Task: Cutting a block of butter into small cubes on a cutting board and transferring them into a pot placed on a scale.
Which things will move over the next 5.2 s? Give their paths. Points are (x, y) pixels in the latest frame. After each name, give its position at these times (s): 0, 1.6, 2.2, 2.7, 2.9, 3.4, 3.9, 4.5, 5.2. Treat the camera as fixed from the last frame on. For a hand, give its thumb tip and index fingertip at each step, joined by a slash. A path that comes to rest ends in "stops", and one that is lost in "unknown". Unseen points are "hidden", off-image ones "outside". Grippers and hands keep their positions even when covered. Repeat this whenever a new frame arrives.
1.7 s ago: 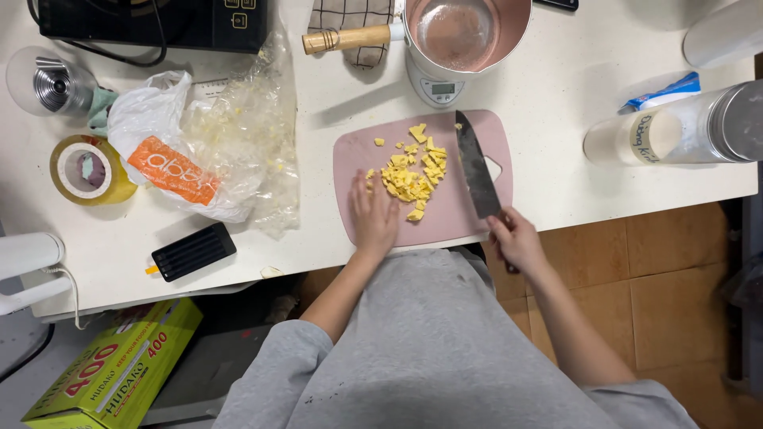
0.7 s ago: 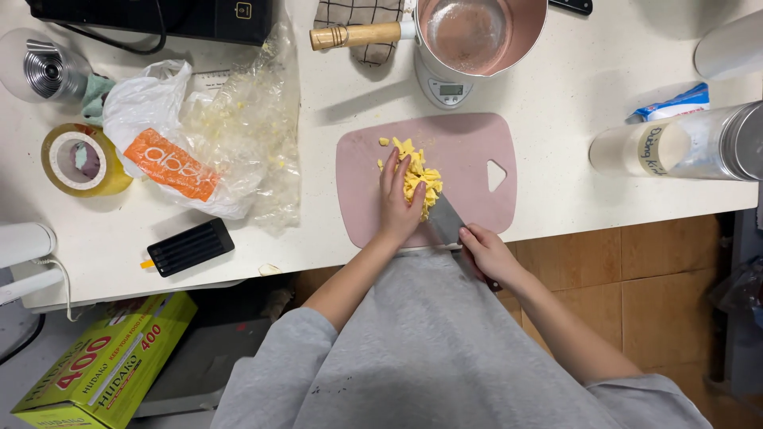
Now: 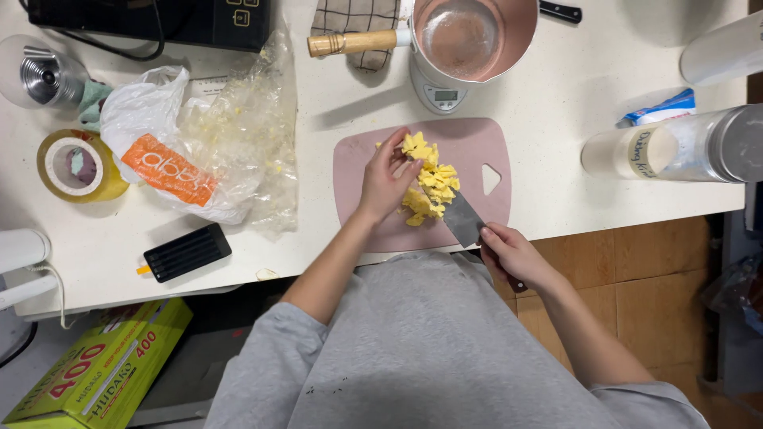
kitchen knife with brown wooden handle: (464, 219) (578, 62) (553, 62) (563, 70) (569, 80) (518, 182) (471, 230) (477, 213) (487, 203)
chopped yellow butter pieces: (430, 179) (521, 20) (486, 12) (481, 10) (479, 21) (479, 21) (422, 204) (417, 188) (479, 31)
right hand: (484, 229)/(486, 248) (594, 72)/(590, 101) (562, 84)/(566, 106) (568, 103)/(581, 115) (576, 110)/(582, 122) (532, 204)/(531, 214) (485, 247)/(486, 254) (489, 230)/(485, 244) (499, 223)/(494, 238)

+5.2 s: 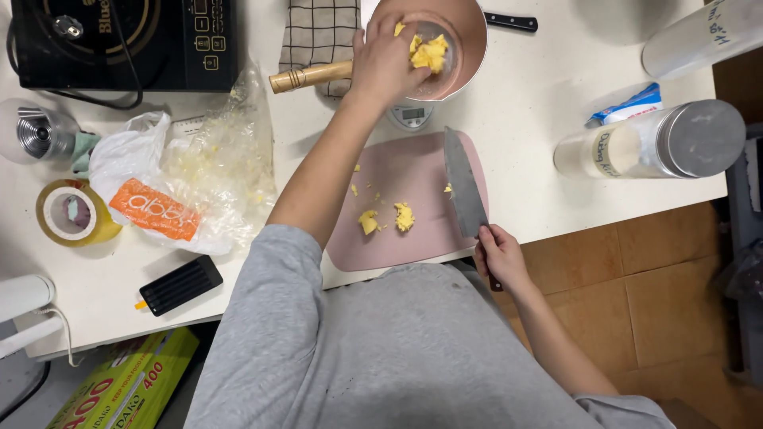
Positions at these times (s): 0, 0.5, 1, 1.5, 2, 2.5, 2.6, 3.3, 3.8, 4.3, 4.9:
kitchen knife with brown wooden handle: (470, 210) (459, 214) (439, 224) (456, 230) (454, 227) (443, 239) (443, 241) (462, 225) (473, 221) (460, 230) (458, 213)
chopped yellow butter pieces: (427, 52) (365, 215) (365, 215) (379, 213) (406, 209) (393, 206) (394, 206) (397, 192) (389, 209) stops
left hand: (428, 71)/(414, 24) (363, 195)/(357, 176) (413, 210)/(414, 199) (377, 224)/(372, 209) (413, 223)/(411, 198) (398, 211)/(391, 200) (396, 210)/(391, 200) (390, 192)/(385, 182) (418, 56)/(413, 36) (354, 218)/(349, 207) (362, 184)/(363, 163)
right hand: (483, 229)/(480, 244) (472, 230)/(470, 245) (456, 237)/(454, 257) (470, 243)/(472, 260) (469, 243)/(471, 260) (457, 255)/(466, 259) (457, 254)/(467, 259) (478, 245)/(485, 256) (487, 243)/(490, 255) (476, 242)/(477, 258) (471, 229)/(478, 236)

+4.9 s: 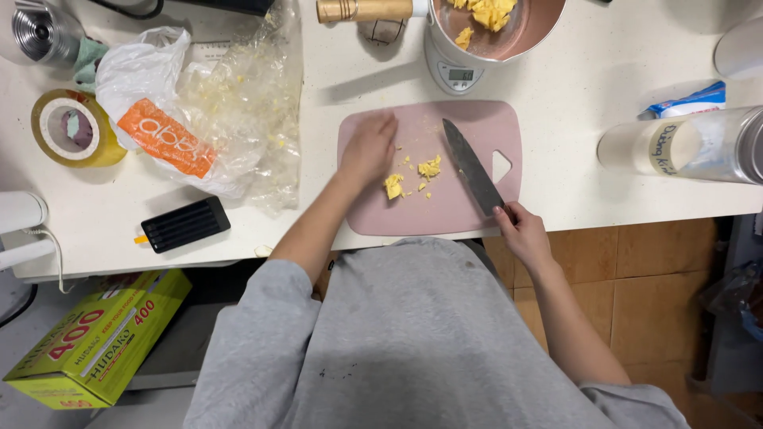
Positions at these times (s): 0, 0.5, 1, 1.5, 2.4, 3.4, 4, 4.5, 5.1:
kitchen knife with brown wooden handle: (484, 191) (459, 128) (452, 166) (448, 164) (463, 203) (491, 203) (474, 201) (476, 201) (501, 213)
chopped yellow butter pieces: (411, 176) (411, 176) (407, 184) (402, 189) (417, 179) stops
left hand: (389, 146)/(394, 124) (366, 179)/(364, 163) (352, 186)/(338, 169) (350, 185)/(337, 169) (450, 217)/(448, 180) (404, 170)/(414, 160) (462, 228)/(462, 187) (484, 232)/(478, 183) (448, 198)/(434, 157)
right hand: (496, 209)/(501, 218) (484, 143)/(478, 130) (484, 173)/(468, 161) (473, 167)/(461, 158) (480, 210)/(469, 215) (510, 229)/(508, 216) (493, 229)/(504, 210) (489, 230)/(505, 212) (521, 244)/(543, 227)

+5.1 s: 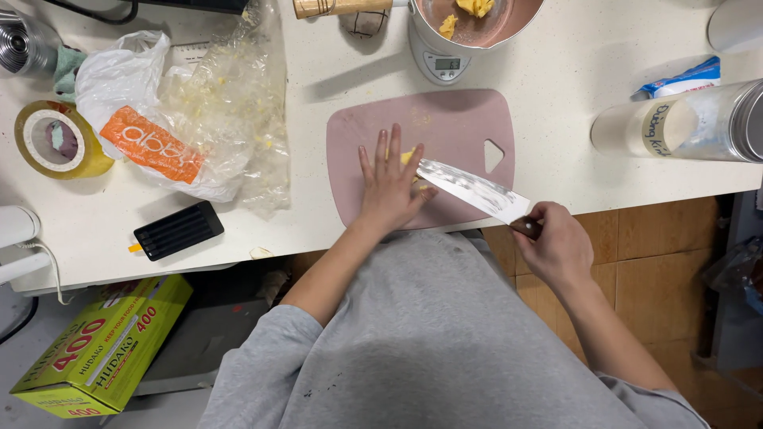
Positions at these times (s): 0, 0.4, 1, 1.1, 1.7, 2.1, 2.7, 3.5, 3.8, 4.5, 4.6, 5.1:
kitchen knife with brown wooden handle: (494, 200) (486, 209) (459, 215) (461, 217) (500, 214) (472, 190) (468, 189) (440, 199) (457, 187) (439, 207) (438, 209) (504, 139)
chopped yellow butter pieces: (414, 170) (414, 170) (414, 170) (414, 170) (403, 170) (404, 163) (411, 163) (416, 167) (403, 171) (416, 162) (415, 161) (478, 70)
left hand: (438, 188)/(423, 147) (362, 139)/(407, 133) (381, 164)/(385, 154) (379, 172)/(391, 170) (387, 191)/(378, 174) (388, 169)/(374, 146) (393, 168)/(397, 145) (410, 168)/(406, 129) (386, 161)/(377, 134) (413, 167)/(403, 140) (413, 167)/(404, 138) (443, 130)/(448, 93)
right hand: (515, 231)/(537, 213) (510, 236)/(514, 222) (484, 238)/(484, 223) (483, 236)/(482, 226) (518, 236)/(510, 230) (482, 218)/(483, 206) (479, 213)/(480, 201) (456, 217)/(451, 218) (475, 205)/(470, 212) (455, 225)/(456, 211) (454, 225)/(453, 216) (527, 169)/(509, 161)

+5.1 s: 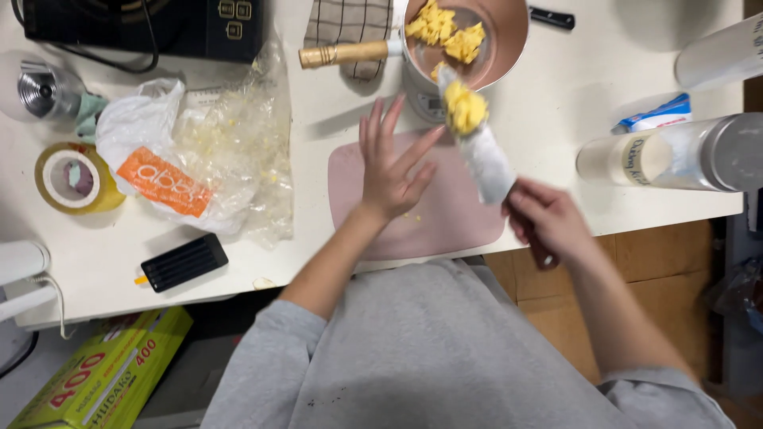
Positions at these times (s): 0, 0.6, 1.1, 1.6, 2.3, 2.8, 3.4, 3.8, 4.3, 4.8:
kitchen knife with brown wooden handle: (491, 169) (529, 117) (512, 169) (464, 234) (522, 213) (528, 168) (519, 144) (526, 131) (546, 148) (537, 147)
chopped yellow butter pieces: (465, 108) (462, 26) (448, 38) stops
left hand: (433, 163)/(436, 131) (489, 65)/(490, 36) (448, 150)/(451, 115) (448, 254)/(455, 219) (475, 165)/(482, 126) outside/(475, 8) (446, 49)/(462, 46) (490, 96)/(489, 77) (452, 11)/(455, 10) (494, 73)/(499, 61)
right hand: (513, 196)/(498, 189) (551, 137)/(543, 152) (533, 193)/(517, 187) (487, 253)/(473, 242) (551, 240)/(531, 226) (547, 209)/(542, 197) (534, 179)/(535, 167) (535, 189)/(538, 157) (554, 205)/(557, 176) (542, 190)/(539, 163)

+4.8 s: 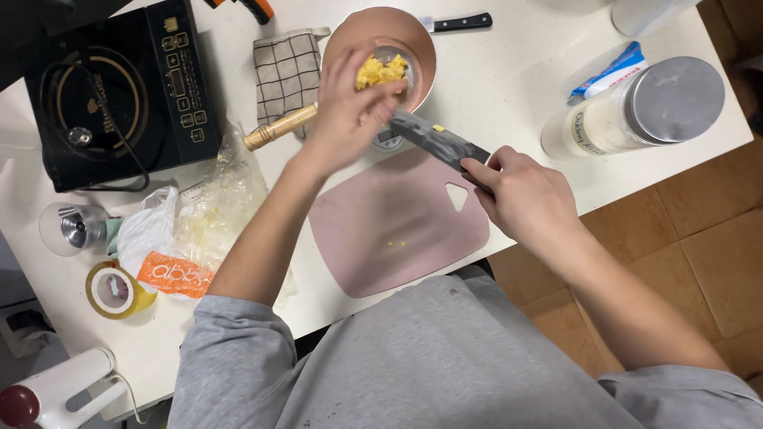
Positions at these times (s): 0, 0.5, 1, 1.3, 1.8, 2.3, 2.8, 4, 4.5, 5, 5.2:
kitchen knife with brown wooden handle: (458, 151) (448, 158) (481, 168) (428, 173) (416, 156) (422, 162) (464, 214) (419, 256) (431, 250) (416, 248) (436, 196)
left hand: (391, 104)/(403, 89) (430, 176)/(431, 136) (338, 46)/(368, 52) (338, 35)/(375, 60) (334, 41)/(358, 68) (357, 63)/(355, 66) (335, 210)/(338, 200) (358, 253)/(333, 233) (326, 262)/(322, 242) (340, 264)/(327, 245) (333, 267)/(325, 248)
right hand: (476, 188)/(466, 165) (464, 189)/(451, 167) (503, 207)/(496, 181) (453, 200)/(444, 186) (433, 177)/(434, 187) (438, 186)/(436, 186) (484, 236)/(479, 239) (440, 266)/(437, 252) (455, 260)/(453, 259) (440, 251)/(438, 239) (450, 216)/(454, 212)

